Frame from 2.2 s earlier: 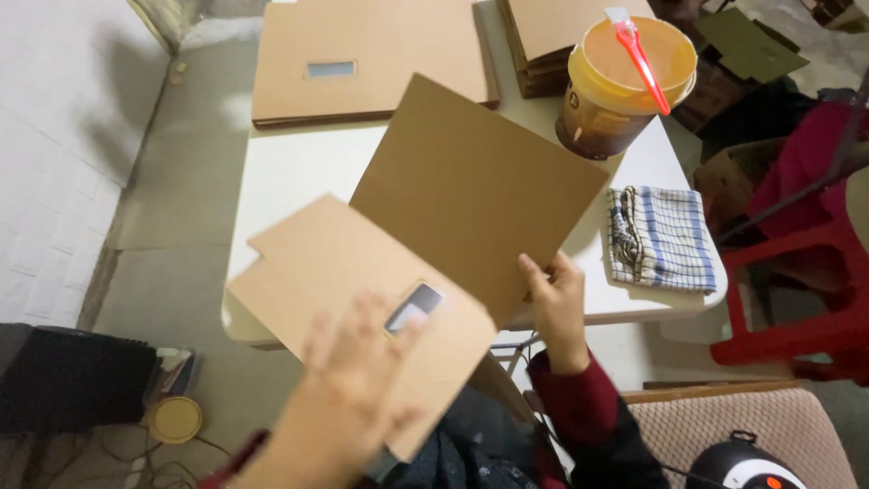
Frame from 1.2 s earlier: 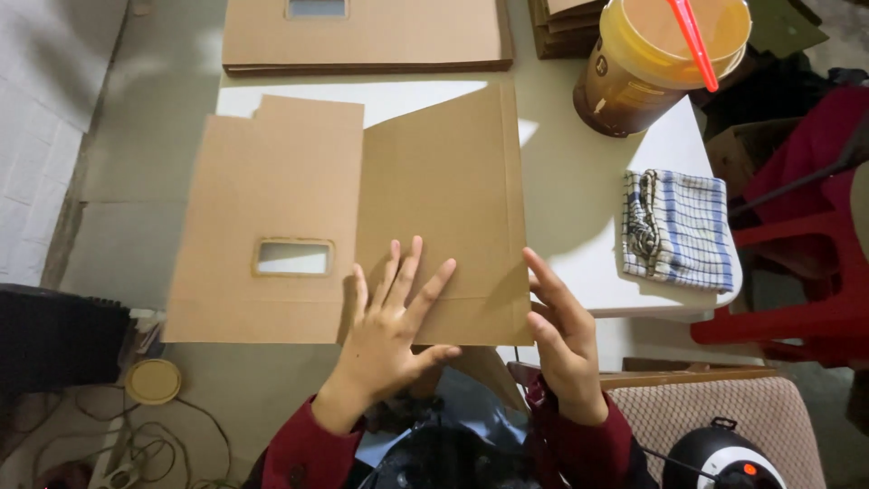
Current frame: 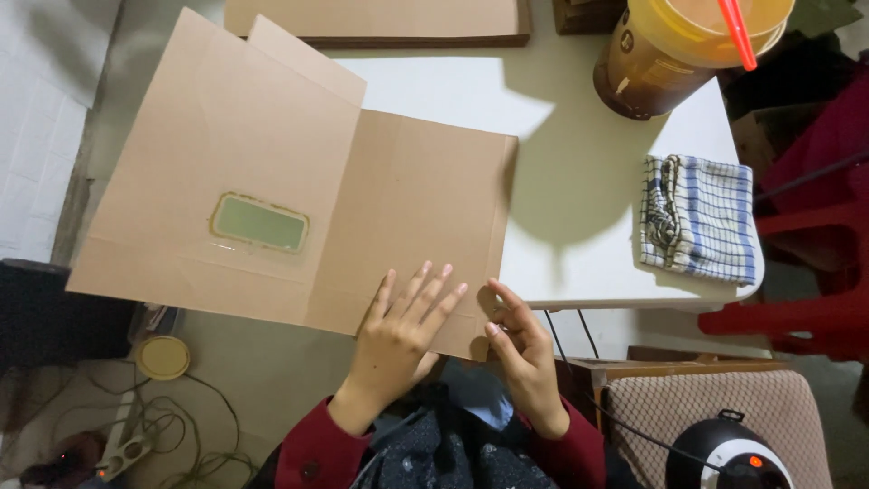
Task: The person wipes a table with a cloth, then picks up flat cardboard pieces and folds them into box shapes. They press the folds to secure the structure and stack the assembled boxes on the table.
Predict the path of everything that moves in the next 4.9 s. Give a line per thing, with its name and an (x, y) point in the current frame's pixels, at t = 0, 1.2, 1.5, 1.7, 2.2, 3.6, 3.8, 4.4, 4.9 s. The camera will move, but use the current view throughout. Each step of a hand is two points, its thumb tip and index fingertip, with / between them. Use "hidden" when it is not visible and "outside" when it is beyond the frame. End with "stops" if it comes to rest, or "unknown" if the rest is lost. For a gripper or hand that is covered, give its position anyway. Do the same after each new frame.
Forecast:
flat brown cardboard box blank with window: (333, 211) (355, 231) (357, 230) (368, 224) (334, 197) (411, 148) stops
left hand: (423, 342)/(463, 285) (397, 348)/(373, 264) (399, 349)/(377, 264) (381, 354)/(375, 270) (423, 379)/(430, 315) (438, 296)/(434, 292) (437, 289)/(431, 294) (438, 290)/(427, 290) (438, 285)/(430, 278)
right hand: (489, 324)/(491, 281) (525, 320)/(531, 275) (529, 318)/(534, 275) (533, 310)/(526, 281) (458, 296)/(450, 275) (464, 294)/(468, 296) (468, 286)/(470, 289) (477, 277)/(480, 282) (486, 268)/(488, 245)

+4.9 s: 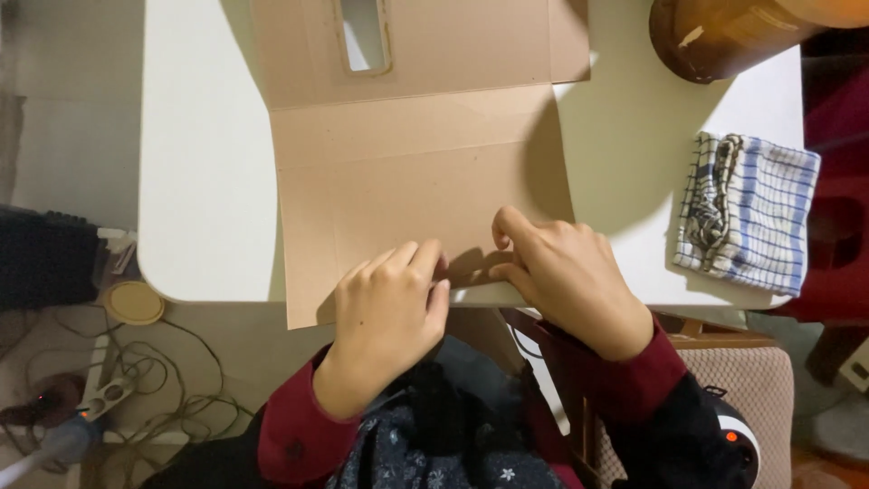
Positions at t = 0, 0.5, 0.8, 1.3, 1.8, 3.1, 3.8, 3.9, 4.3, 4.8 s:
flat brown cardboard box blank with window: (415, 109) (413, 115) (416, 118) (422, 127) (417, 128) (386, 126) (377, 130) (376, 130) (366, 131) (360, 135)
left hand: (447, 287)/(437, 279) (450, 302)/(434, 295) (446, 305)/(439, 299) (450, 291)/(434, 289) (466, 289)/(444, 276) (463, 281)/(445, 275) (491, 350)/(470, 282) (479, 361)/(456, 290) (357, 318)/(343, 325) (344, 298)/(338, 305)
right hand: (504, 268)/(510, 241) (535, 289)/(531, 285) (524, 294)/(527, 280) (503, 288)/(517, 281) (481, 286)/(518, 269) (490, 275)/(504, 259) (502, 290)/(497, 257) (500, 289)/(495, 259) (492, 291)/(495, 261) (347, 382)/(371, 303)

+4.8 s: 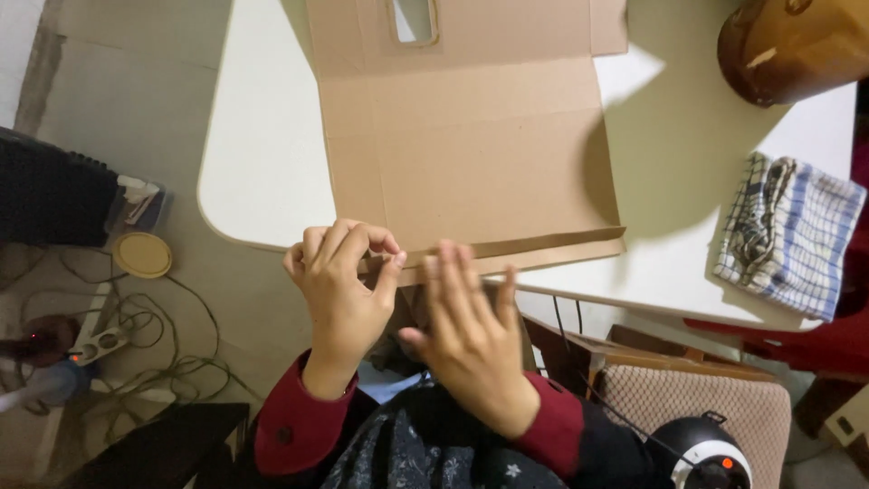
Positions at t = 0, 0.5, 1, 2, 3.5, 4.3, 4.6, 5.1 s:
flat brown cardboard box blank with window: (462, 84) (462, 89) (470, 79) (461, 4) stops
flat brown cardboard box blank with window: hidden hidden hidden (503, 202) (481, 176) (462, 189) (468, 182) (466, 180)
left hand: (398, 252)/(393, 258) (374, 249)/(376, 249) (359, 265)/(374, 251) (461, 225)/(464, 207) (467, 235)/(467, 238) (526, 281)/(541, 247) (425, 272)/(418, 244) (403, 235)/(371, 255)
right hand: (390, 335)/(427, 260) (502, 289)/(532, 234) (577, 269)/(613, 226) (546, 274)/(542, 261) (507, 287)/(529, 209) (557, 247)/(604, 176) (561, 241)/(606, 177) (553, 237)/(604, 177)

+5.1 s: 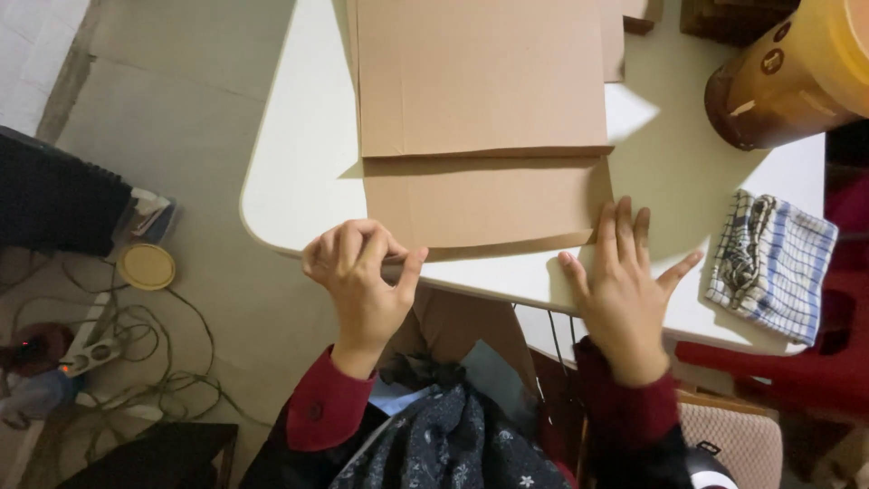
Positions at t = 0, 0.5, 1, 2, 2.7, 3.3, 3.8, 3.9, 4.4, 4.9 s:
flat brown cardboard box blank with window: (482, 54) (482, 54) (482, 54) (462, 142) (391, 202) (384, 222) (362, 228) (360, 226) stops
flat brown cardboard box blank with window: (486, 201) (493, 195) (520, 206) (646, 261) (398, 353) (385, 366) (365, 379) (364, 376) (393, 367) (387, 371)
left hand: (428, 247)/(398, 264) (396, 242)/(406, 244) (435, 290)/(418, 257) (531, 339)/(539, 294) (537, 358)/(554, 315) (537, 363)/(565, 320) (539, 340)/(552, 262) (534, 343)/(545, 270) (552, 333)/(554, 264) (554, 337)/(550, 266)
right hand: (562, 255)/(607, 203) (466, 307)/(509, 238) (548, 281)/(599, 230) (553, 342)/(616, 281) (571, 319)/(572, 301) (566, 320)/(572, 296) (571, 317)/(572, 303) (572, 315)/(573, 303) (573, 322)/(576, 290) (554, 240)/(551, 207)

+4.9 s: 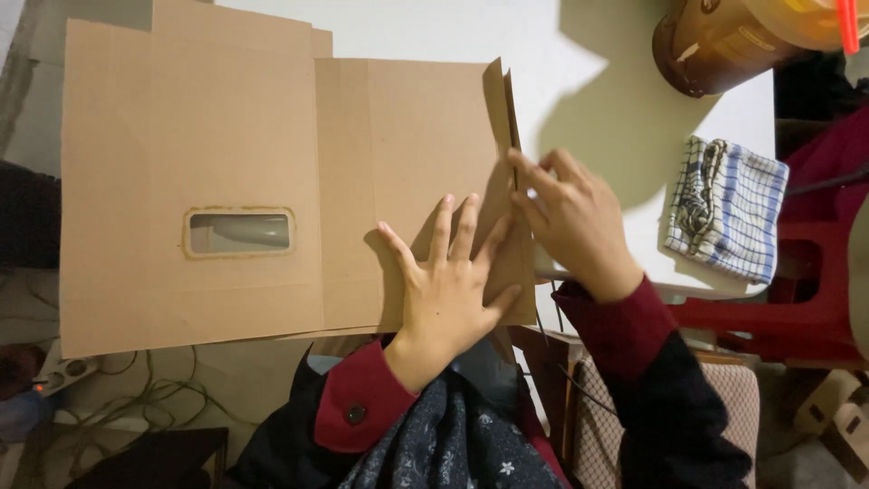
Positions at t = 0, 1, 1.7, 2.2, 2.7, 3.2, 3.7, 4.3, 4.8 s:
flat brown cardboard box blank with window: (310, 194) (316, 190) (321, 184) stops
flat brown cardboard box blank with window: (339, 331) (535, 230) (557, 230) stops
left hand: (518, 292)/(509, 221) (521, 288)/(514, 210) (524, 300)/(513, 215) (525, 312)/(515, 219) (524, 313)/(517, 220) (531, 328)/(534, 252) (514, 296)/(500, 264) (499, 310)/(508, 217) (486, 332)/(512, 227)
right hand: (512, 195)/(506, 162) (510, 157)/(509, 97) (523, 144)/(518, 89) (528, 145)/(519, 95) (527, 146)/(518, 96) (525, 144)/(525, 90) (498, 152)/(498, 91) (492, 191)/(495, 122) (491, 138)/(513, 63)

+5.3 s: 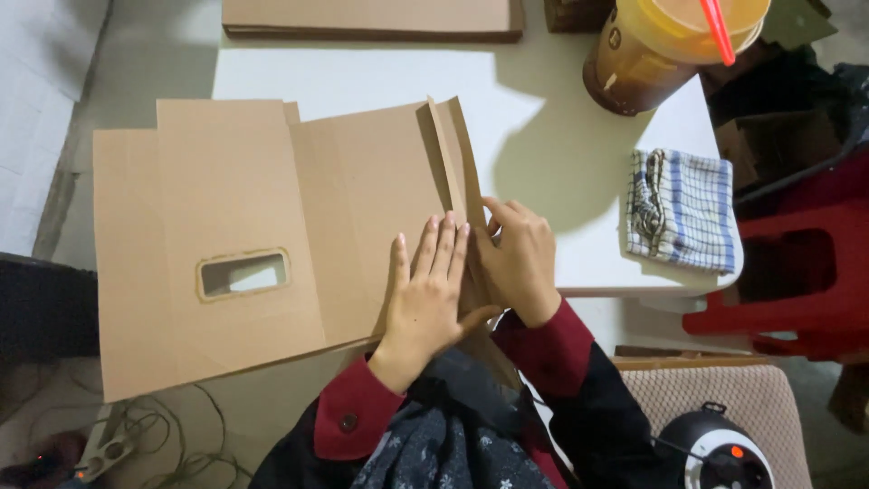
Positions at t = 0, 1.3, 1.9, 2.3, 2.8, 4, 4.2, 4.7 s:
flat brown cardboard box blank with window: (299, 238) (269, 231) (276, 240) (316, 239) (425, 219) (437, 169) stops
flat brown cardboard box blank with window: (466, 177) (441, 215) (273, 364) (337, 357) (231, 241) (280, 186) stops
left hand: (502, 319)/(466, 226) (453, 324)/(453, 242) (443, 381)/(441, 339) (255, 357)/(277, 339) (319, 332)/(340, 340) (259, 280)/(264, 264) (254, 286)/(263, 256) (272, 283)/(276, 257)
right hand: (477, 229)/(480, 202) (460, 263)/(417, 139) (408, 242)/(431, 211) (466, 226)/(448, 188) (572, 232)/(562, 208) (374, 283)/(357, 237) (358, 292)/(346, 239) (602, 176)/(638, 149)

